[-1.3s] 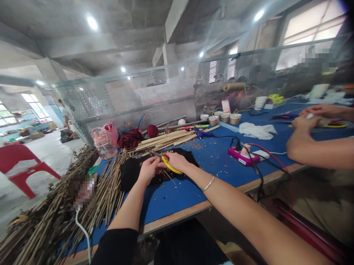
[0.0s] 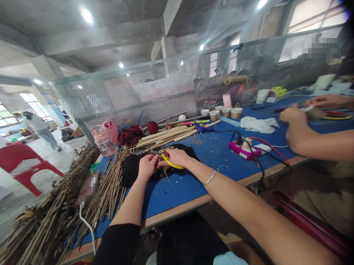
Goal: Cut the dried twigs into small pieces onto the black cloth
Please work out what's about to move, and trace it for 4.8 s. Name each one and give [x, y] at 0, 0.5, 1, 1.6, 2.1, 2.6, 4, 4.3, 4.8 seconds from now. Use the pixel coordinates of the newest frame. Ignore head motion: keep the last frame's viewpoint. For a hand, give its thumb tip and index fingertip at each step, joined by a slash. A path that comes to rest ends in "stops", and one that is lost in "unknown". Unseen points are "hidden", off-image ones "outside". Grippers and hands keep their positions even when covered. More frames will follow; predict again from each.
thin dried twigs: [164, 170] [165, 170] [165, 169] [164, 169] [164, 168] [164, 167] [161, 164] stops

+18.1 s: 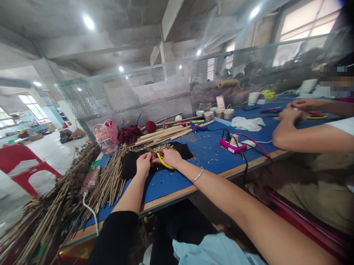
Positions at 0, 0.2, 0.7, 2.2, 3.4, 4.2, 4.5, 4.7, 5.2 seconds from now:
yellow and red handled scissors: [159, 156] [159, 156] [159, 157] [172, 141] stops
bundle of dried twigs: [112, 176] [112, 176] [112, 176] [109, 173] [118, 166] [123, 166] [121, 168] stops
left hand: [152, 152]/[153, 153] [150, 152]/[151, 153] [150, 153]/[152, 155] [125, 169]/[121, 168] [127, 166]/[122, 161] [127, 167]/[127, 166] [120, 168]/[123, 165] [122, 167]/[127, 166] [122, 167]/[125, 161]
right hand: [154, 161]/[162, 156] [154, 161]/[162, 154] [154, 162]/[162, 155] [174, 145]/[175, 140] [173, 146]/[173, 142] stops

